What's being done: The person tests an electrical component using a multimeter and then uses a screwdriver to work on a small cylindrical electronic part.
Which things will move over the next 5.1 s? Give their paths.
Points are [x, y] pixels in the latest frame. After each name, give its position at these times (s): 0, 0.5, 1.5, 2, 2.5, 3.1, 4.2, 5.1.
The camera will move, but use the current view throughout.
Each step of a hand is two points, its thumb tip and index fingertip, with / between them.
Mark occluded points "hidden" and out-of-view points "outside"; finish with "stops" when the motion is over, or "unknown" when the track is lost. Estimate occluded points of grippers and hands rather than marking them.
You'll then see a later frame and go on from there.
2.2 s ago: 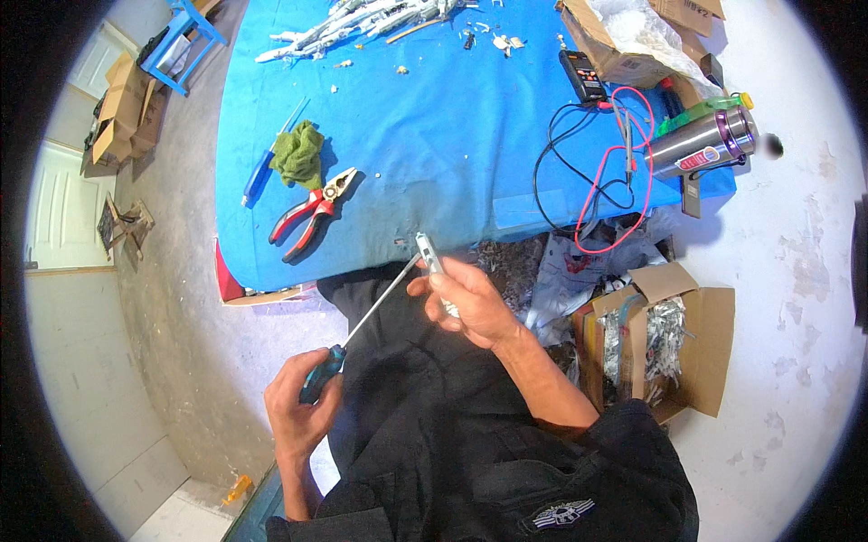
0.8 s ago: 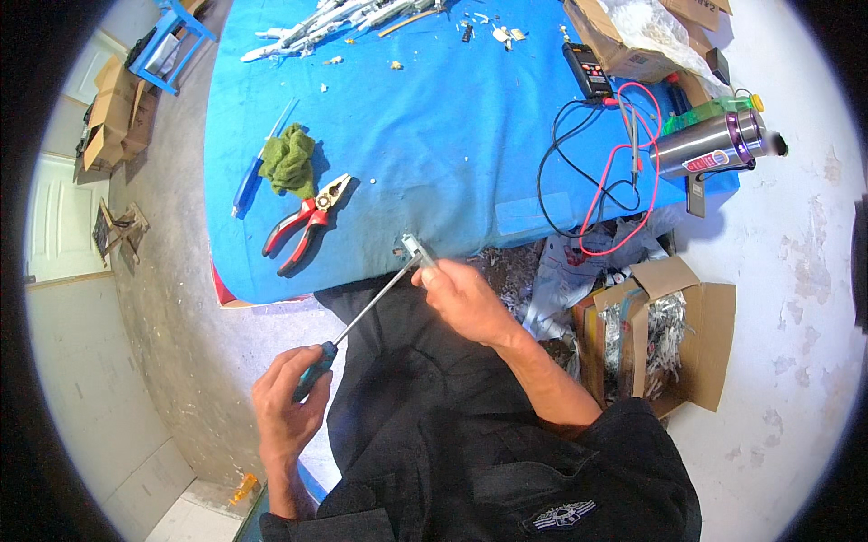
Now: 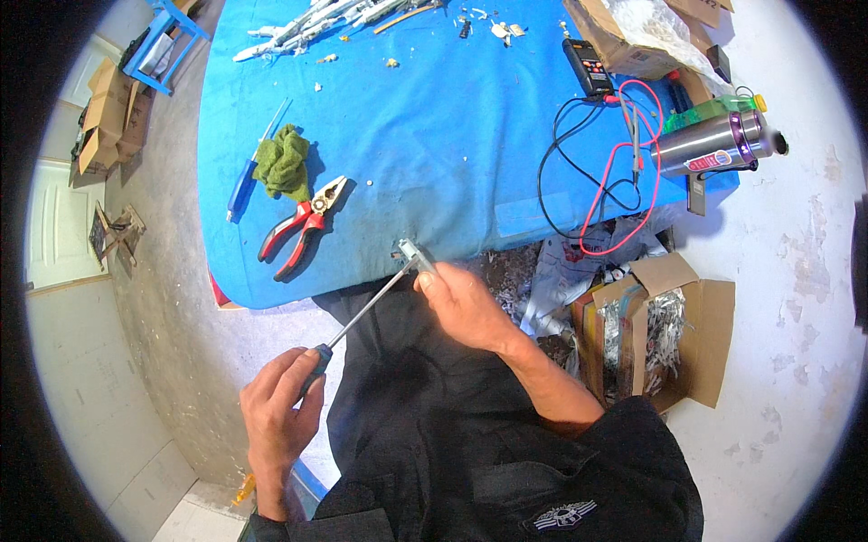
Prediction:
left hand: [316, 381]/[311, 355] [315, 375]/[307, 348] [318, 388]/[316, 364] [324, 381]/[322, 360] [323, 381]/[317, 344] [317, 385]/[313, 351] [323, 390]/[318, 357] [328, 388]/[330, 351]

